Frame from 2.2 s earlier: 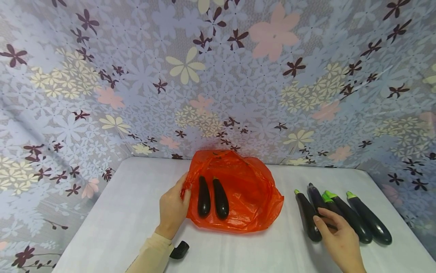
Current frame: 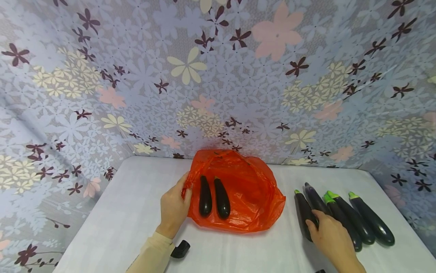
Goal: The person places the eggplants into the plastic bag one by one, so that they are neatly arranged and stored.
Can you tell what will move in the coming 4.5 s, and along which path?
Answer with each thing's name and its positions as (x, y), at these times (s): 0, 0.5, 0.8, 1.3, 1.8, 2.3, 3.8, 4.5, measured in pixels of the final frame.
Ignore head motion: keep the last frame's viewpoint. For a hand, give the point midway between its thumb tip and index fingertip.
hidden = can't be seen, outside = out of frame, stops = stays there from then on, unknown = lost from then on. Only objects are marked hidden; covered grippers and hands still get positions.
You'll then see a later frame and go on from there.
dark eggplant with green stem: (305, 215) (305, 215) (305, 215) (304, 215) (305, 214) (303, 210) (299, 210) (288, 213)
right hand: (316, 217) (314, 218) (314, 219) (314, 219) (314, 217) (313, 214) (310, 214) (298, 219)

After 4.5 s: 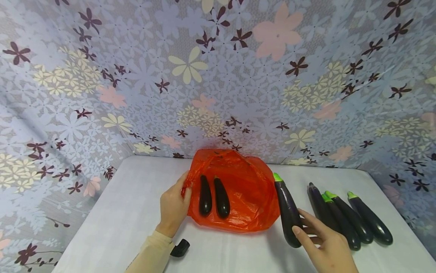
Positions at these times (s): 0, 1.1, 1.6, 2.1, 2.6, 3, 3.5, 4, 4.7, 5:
dark eggplant with green stem: (287, 211) (268, 211) (260, 208) (247, 204) (241, 201) (238, 198) (236, 195) (235, 194) (233, 194) (230, 195)
right hand: (297, 216) (277, 215) (268, 213) (256, 206) (249, 203) (247, 199) (243, 196) (242, 194) stops

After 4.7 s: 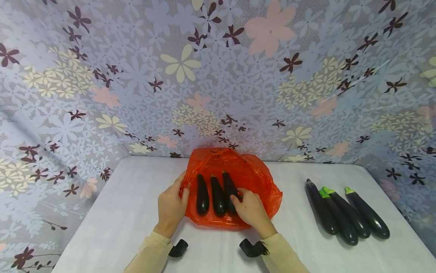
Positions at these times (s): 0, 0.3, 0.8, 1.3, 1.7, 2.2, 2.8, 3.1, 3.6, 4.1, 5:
right hand: (239, 192) (236, 193) (235, 193) (235, 194) (236, 193) (236, 192) (245, 197) (252, 201) (264, 204) (286, 200) (312, 194)

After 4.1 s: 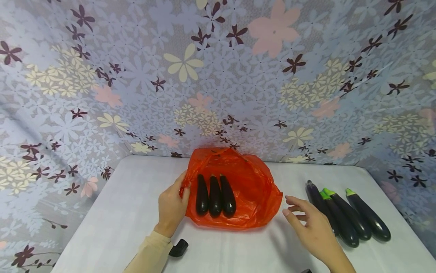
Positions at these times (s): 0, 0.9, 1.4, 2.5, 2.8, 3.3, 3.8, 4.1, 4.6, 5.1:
long dark eggplant with grey stem: (321, 206) (321, 206) (321, 207) (321, 207) (321, 207) (318, 206) (314, 205) stops
right hand: (287, 201) (313, 196) (327, 198) (336, 208) (333, 211) (330, 210) (326, 210) stops

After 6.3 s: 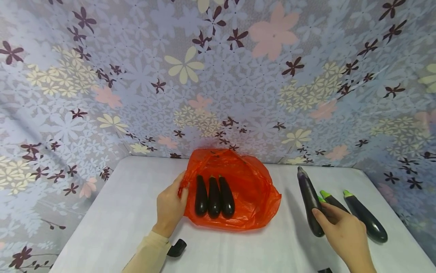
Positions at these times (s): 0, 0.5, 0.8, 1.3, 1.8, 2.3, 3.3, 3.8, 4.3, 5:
long dark eggplant with grey stem: (311, 202) (307, 205) (304, 207) (296, 212) (285, 214) (275, 216) (254, 207) (246, 202) (241, 198) (239, 195)
right hand: (323, 204) (319, 207) (317, 210) (308, 215) (296, 219) (285, 220) (263, 211) (256, 206) (250, 201) (246, 197)

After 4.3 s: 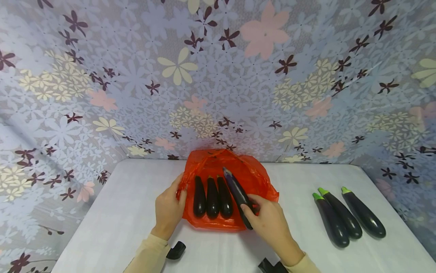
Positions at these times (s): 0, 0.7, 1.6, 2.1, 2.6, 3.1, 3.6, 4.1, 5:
right hand: (248, 200) (244, 197) (244, 193) (242, 195) (241, 196) (242, 197) (240, 193) (236, 197) (257, 206)

